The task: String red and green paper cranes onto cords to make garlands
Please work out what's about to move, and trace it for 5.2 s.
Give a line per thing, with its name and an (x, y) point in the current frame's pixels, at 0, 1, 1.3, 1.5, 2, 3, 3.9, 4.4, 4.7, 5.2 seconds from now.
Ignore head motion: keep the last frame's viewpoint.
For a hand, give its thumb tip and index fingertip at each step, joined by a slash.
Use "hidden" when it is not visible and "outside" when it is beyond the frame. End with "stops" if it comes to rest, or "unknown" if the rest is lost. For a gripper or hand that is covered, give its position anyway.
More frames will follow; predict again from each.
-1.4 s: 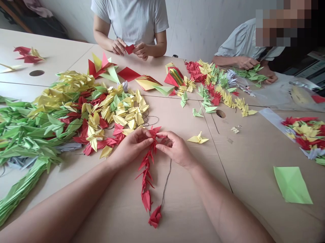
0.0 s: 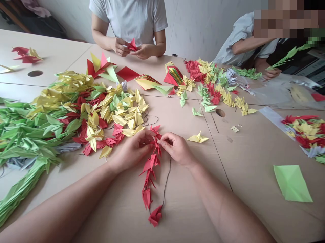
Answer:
red paper crane garland on a dark cord: (150, 173) (149, 172) (149, 172) (149, 172) (150, 172) (150, 171) (151, 171) (151, 170) (151, 170) (154, 167)
left hand: (155, 144)/(157, 139) (156, 145)/(154, 143) (154, 146)/(152, 143) (154, 141)/(153, 138) (151, 138)/(150, 135) (159, 150)/(159, 143) (156, 144)/(154, 144) (156, 144)/(151, 145) (156, 141)/(154, 139) (158, 151)/(159, 132)
right hand: (158, 141)/(161, 145) (156, 144)/(156, 146) (156, 146)/(158, 150) (157, 142)/(157, 144) (153, 153)/(163, 145) (158, 144)/(159, 147) (155, 144)/(156, 146) (157, 144)/(159, 148) (159, 139)/(162, 144) (161, 135)/(163, 139)

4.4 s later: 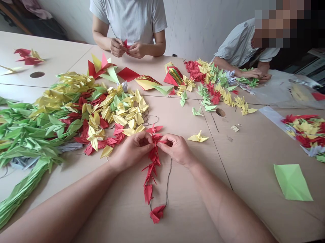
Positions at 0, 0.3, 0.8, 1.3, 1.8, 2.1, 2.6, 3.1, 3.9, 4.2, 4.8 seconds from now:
red paper crane garland on a dark cord: (152, 169) (152, 169) (155, 166) (154, 165) (154, 164) (154, 163) (154, 162) (154, 161) (154, 158) stops
left hand: (156, 143)/(151, 144) (157, 141)/(155, 138) (159, 151)/(160, 131) (156, 141)/(151, 141) (156, 143)/(157, 138) (154, 145)/(156, 138) (157, 143)/(155, 141) (157, 144)/(156, 139) (152, 138)/(151, 131) (154, 147)/(156, 132) (154, 144)/(154, 129)
right hand: (157, 143)/(160, 147) (159, 138)/(163, 143) (162, 135)/(163, 139) (162, 138)/(167, 132) (162, 140)/(162, 136) (159, 141)/(159, 142) (158, 143)/(158, 145) (158, 143)/(160, 145) (159, 147)/(158, 147) (161, 147)/(157, 147) (157, 146)/(157, 148)

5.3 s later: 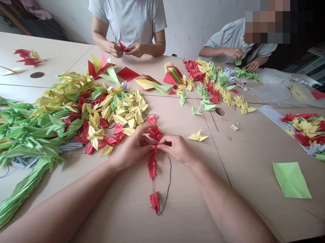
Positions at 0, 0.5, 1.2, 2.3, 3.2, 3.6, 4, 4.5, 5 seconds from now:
red paper crane garland on a dark cord: (153, 157) (153, 156) (152, 153) (152, 153) (155, 151) (154, 151) (156, 149) stops
left hand: (155, 146)/(156, 127) (155, 143)/(153, 124) (154, 143)/(152, 143) (158, 145)/(151, 145) (156, 146)/(157, 133) (158, 142)/(156, 134) (152, 140)/(154, 131) stops
right hand: (156, 146)/(158, 149) (157, 144)/(159, 147) (157, 144)/(156, 145) (156, 146)/(160, 149) (159, 136)/(161, 140) (160, 137)/(162, 135) (160, 137)/(161, 138) (158, 138)/(163, 134) (156, 143)/(156, 142)

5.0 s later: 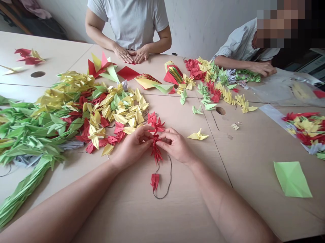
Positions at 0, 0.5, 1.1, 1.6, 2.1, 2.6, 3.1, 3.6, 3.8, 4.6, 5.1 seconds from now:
left hand: (154, 140)/(154, 129) (157, 143)/(157, 133) (158, 145)/(157, 136) (157, 144)/(156, 136) (157, 144)/(155, 137) (157, 144)/(157, 137) (156, 144)/(155, 137) (159, 146)/(156, 143) (159, 146)/(153, 145) (157, 142)/(155, 137) (159, 148)/(159, 135)
right hand: (156, 142)/(156, 141) (156, 143)/(159, 144) (156, 144)/(160, 146) (154, 145)/(160, 146) (155, 144)/(160, 146) (158, 145)/(158, 146) (158, 144)/(159, 146) (155, 146)/(160, 147) (155, 147)/(161, 148) (158, 141)/(162, 144) (159, 137)/(162, 142)

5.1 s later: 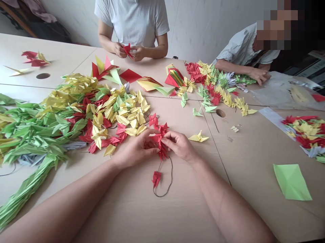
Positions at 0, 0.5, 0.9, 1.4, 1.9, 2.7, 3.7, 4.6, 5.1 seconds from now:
red paper crane garland on a dark cord: (160, 144) (159, 142) (158, 142) (159, 141) (159, 141) (159, 142) (159, 141) (158, 139) (158, 134)
left hand: (160, 149)/(160, 136) (156, 144)/(157, 132) (156, 143)/(155, 132) (158, 145)/(158, 131) (158, 148)/(160, 128) (159, 146)/(157, 132) (158, 146)/(158, 131) (160, 148)/(158, 127) (158, 140)/(155, 125)
right hand: (161, 139)/(163, 143) (160, 140)/(159, 140) (160, 142)/(159, 140) (160, 142)/(162, 145) (160, 142)/(162, 145) (157, 147)/(162, 148) (157, 147)/(162, 150) (161, 139)/(162, 143) (158, 143)/(167, 140)

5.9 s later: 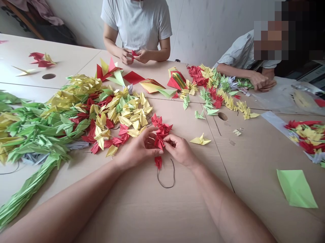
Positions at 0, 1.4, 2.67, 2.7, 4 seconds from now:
left hand: (163, 151)/(159, 130) (159, 146)/(158, 129) (157, 141)/(154, 123) (157, 140)/(154, 122) (158, 144)/(158, 127)
right hand: (163, 143)/(161, 145) (160, 147)/(161, 149) (162, 144)/(161, 133) (161, 143)/(161, 135) (155, 156)/(163, 155)

